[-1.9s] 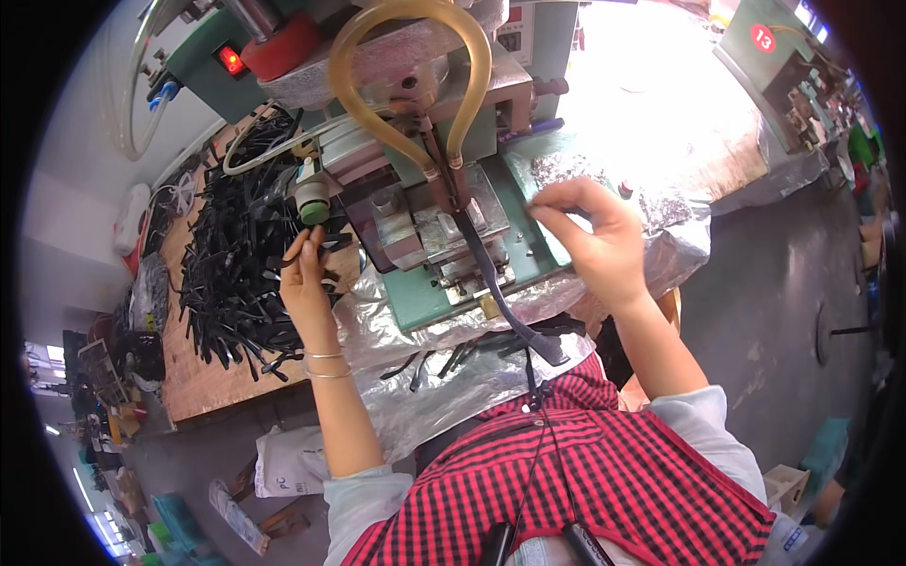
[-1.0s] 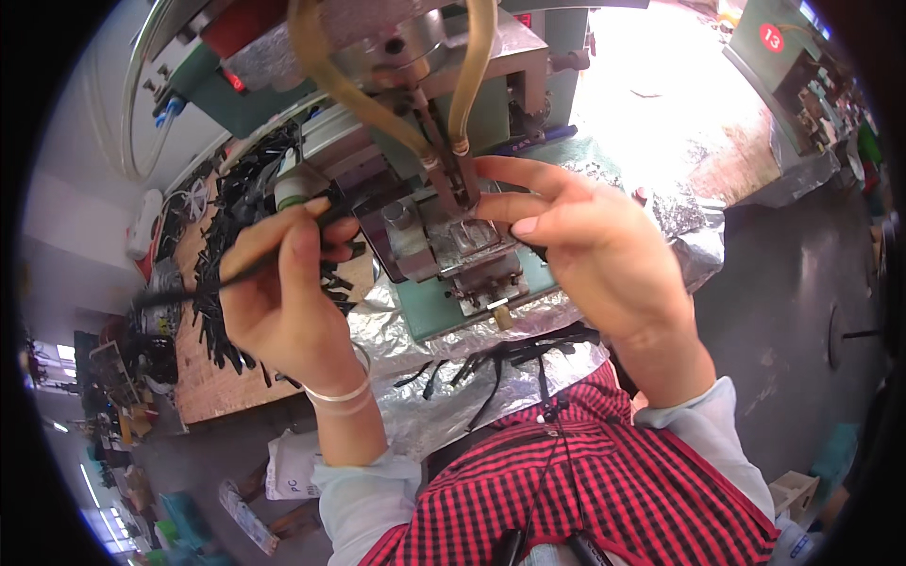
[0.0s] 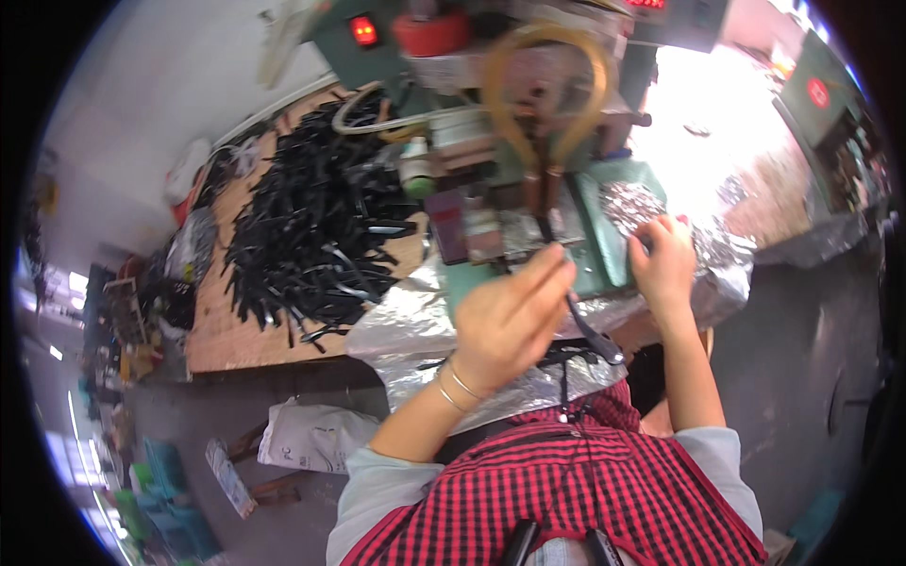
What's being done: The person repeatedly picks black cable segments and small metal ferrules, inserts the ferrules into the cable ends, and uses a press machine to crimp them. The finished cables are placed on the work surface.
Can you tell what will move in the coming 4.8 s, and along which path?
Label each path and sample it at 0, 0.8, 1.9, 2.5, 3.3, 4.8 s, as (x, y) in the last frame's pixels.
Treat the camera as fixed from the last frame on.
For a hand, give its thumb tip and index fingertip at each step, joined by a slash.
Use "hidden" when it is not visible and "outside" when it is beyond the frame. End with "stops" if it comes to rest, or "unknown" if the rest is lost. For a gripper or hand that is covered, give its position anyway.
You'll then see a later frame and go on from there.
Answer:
black plastic strip: hidden (349, 208) (421, 315) (549, 306) (549, 295) hidden
left hand: (558, 294)/(571, 272) (328, 172)/(320, 157) (476, 289)/(463, 275) (562, 287)/(571, 279) (365, 234)/(353, 230) (574, 310)/(572, 308)
right hand: (636, 239)/(645, 237) (641, 219)/(642, 212) (549, 245)/(567, 171) (632, 244)/(640, 238) (635, 218)/(635, 210) (607, 206)/(615, 158)

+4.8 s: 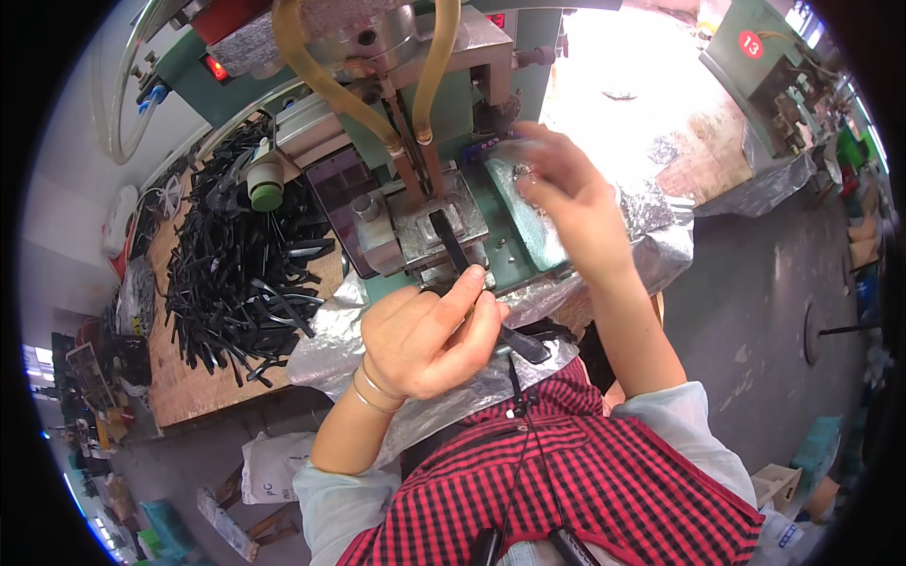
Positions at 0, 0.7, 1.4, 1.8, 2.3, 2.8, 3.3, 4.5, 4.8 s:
black plastic strip: hidden hidden hidden hidden hidden (235, 234) (270, 212) (470, 291) (471, 294)
left hand: (494, 306)/(487, 306) (454, 344)/(456, 335) (130, 45)/(141, 36) (111, 111)/(119, 79) (296, 248)/(294, 244) (210, 228)/(228, 225) (272, 209)/(280, 191) (483, 303)/(484, 289) (488, 295)/(490, 285)
right hand: (517, 189)/(521, 136) (554, 212)/(560, 209) (565, 209)/(561, 201) (565, 209)/(561, 200) (444, 211)/(450, 180) (432, 212)/(450, 169) (431, 208)/(452, 163) (558, 224)/(541, 206) (596, 186)/(589, 175)

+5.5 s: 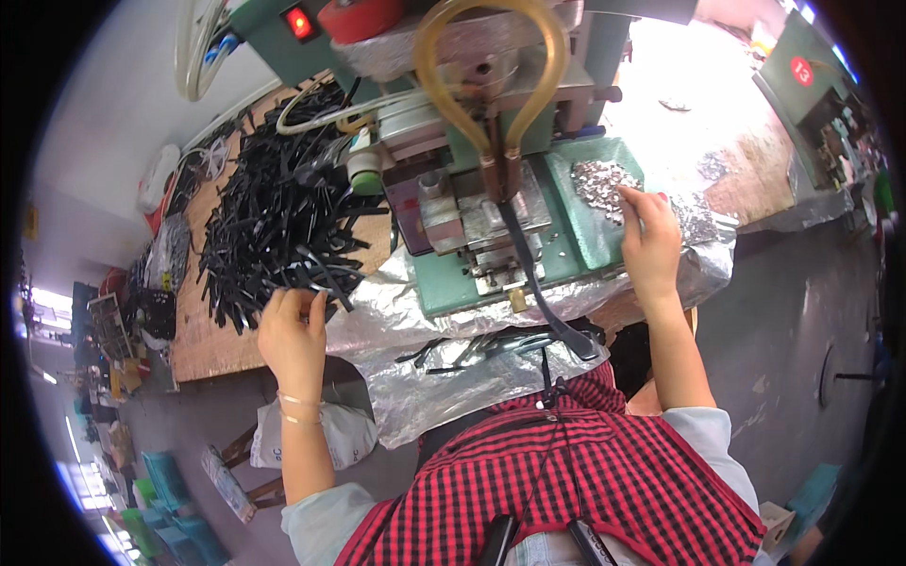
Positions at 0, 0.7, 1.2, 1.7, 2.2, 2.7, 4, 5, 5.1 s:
black plastic strip: hidden (333, 277) (357, 237) (527, 284) (526, 287) (526, 278) (526, 278) hidden hidden
black plastic strip: hidden hidden hidden hidden hidden hidden (317, 218) (329, 228) (478, 321)
left hand: (319, 289)/(308, 295) (327, 288)/(320, 280) (335, 229)/(340, 236) (537, 287)/(538, 279) (526, 287)/(537, 281) (196, 41)/(203, 38) (298, 206)/(297, 195) (369, 195)/(376, 196) (500, 280)/(502, 278)
right hand: (626, 204)/(624, 190) (634, 224)/(634, 213) (515, 192)/(535, 146) (548, 201)/(549, 136) (621, 225)/(626, 218) (634, 207)/(636, 202) (634, 202)/(636, 195) (506, 218)/(529, 138) (522, 221)/(528, 141)

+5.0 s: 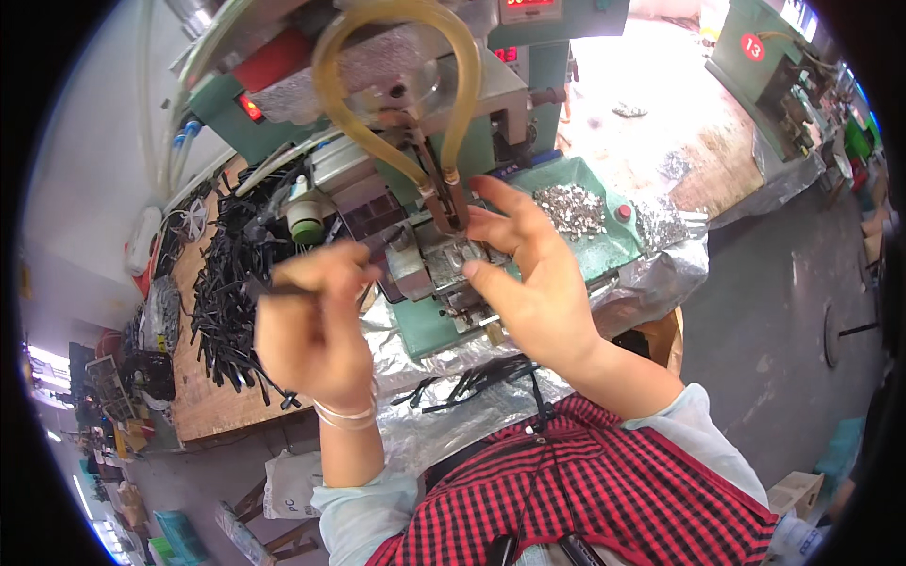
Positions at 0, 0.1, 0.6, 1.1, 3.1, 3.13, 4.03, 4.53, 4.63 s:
black plastic strip: (309, 289) (462, 358) (496, 317) (536, 306) hidden hidden hidden hidden hidden
left hand: (335, 262)/(341, 262) (469, 322)/(468, 321) (509, 317)/(508, 310) (291, 375)/(291, 362) (504, 332)/(510, 327) (506, 329)/(511, 326) (163, 193)/(158, 185) (144, 87)/(164, 83) (133, 96)/(156, 86)
right hand: (467, 263)/(480, 182) (483, 263)/(479, 185) (596, 244)/(601, 236) (608, 225)/(606, 220) (585, 235)/(572, 217) (586, 238)/(572, 222) (574, 234)/(577, 228) stops

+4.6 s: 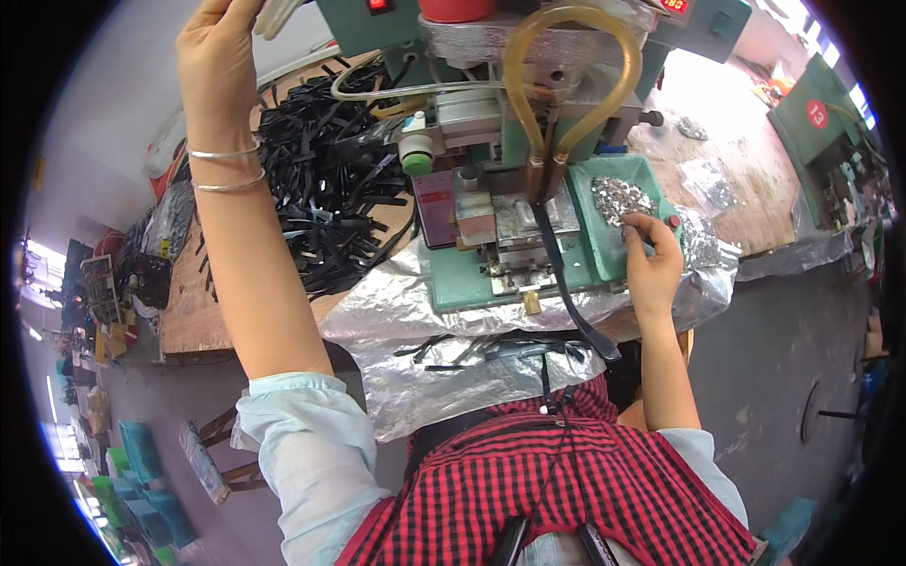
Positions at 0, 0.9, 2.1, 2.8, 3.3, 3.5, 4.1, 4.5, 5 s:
black plastic strip: hidden (360, 194) (555, 283) (555, 283) (555, 283) (555, 283) hidden hidden hidden
black plastic strip: hidden hidden hidden hidden (382, 205) (371, 228) (553, 284) (557, 291) (561, 283)
left hand: outside (349, 193)/(349, 196) (505, 290)/(505, 280) (366, 173)/(358, 170) (369, 203)/(374, 198) (361, 215)/(372, 217) (556, 282)/(563, 275) (555, 278)/(562, 273) outside
right hand: (631, 229)/(631, 218) (544, 200)/(568, 160) (629, 238)/(634, 234) (640, 232)/(641, 222) (596, 213)/(594, 198) (549, 196)/(560, 168) (614, 198)/(627, 147) (645, 244)/(650, 236) (637, 230)/(639, 225)

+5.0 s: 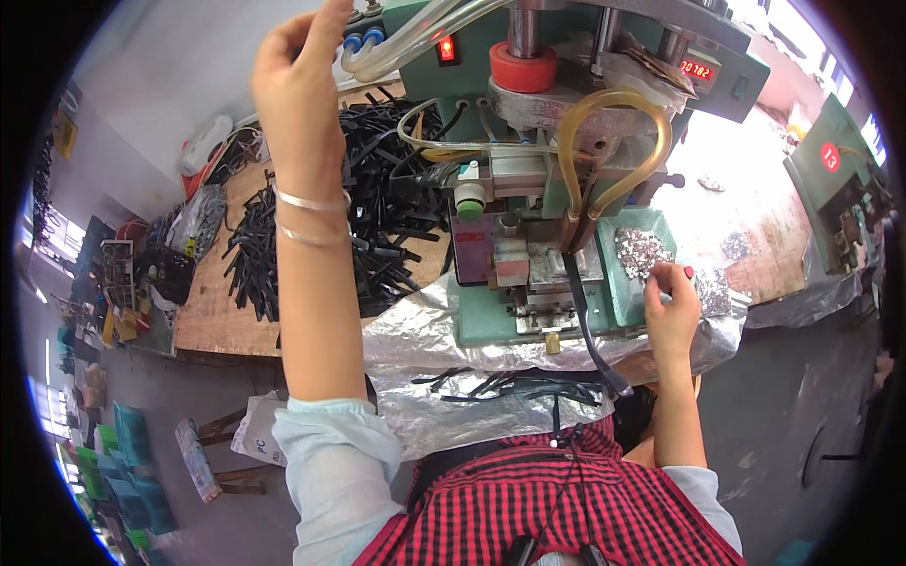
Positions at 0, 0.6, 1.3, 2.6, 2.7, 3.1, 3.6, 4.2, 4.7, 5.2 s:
black plastic strip: hidden hidden (383, 208) (583, 324) (583, 324) (583, 324) (583, 324) (583, 324) hidden hidden
black plastic strip: hidden hidden hidden hidden hidden hidden (414, 285) (412, 255) (584, 328) (579, 319)
left hand: (318, 8)/(323, 5) outside/(327, 1) (387, 203)/(382, 198) (552, 331)/(565, 339) (496, 330)/(502, 326) (374, 190)/(365, 187) (406, 253)/(412, 256) (384, 244)/(389, 250) (583, 326)/(589, 321) (495, 293)/(496, 283)
right hand: (653, 279)/(655, 275) (657, 284)/(657, 274) (572, 249)/(592, 220) (633, 285)/(639, 285) (640, 284)/(643, 284) (629, 259)/(630, 251) (674, 311)/(676, 302) (573, 248)/(593, 214) (670, 247)/(683, 216) (637, 280)/(642, 280)

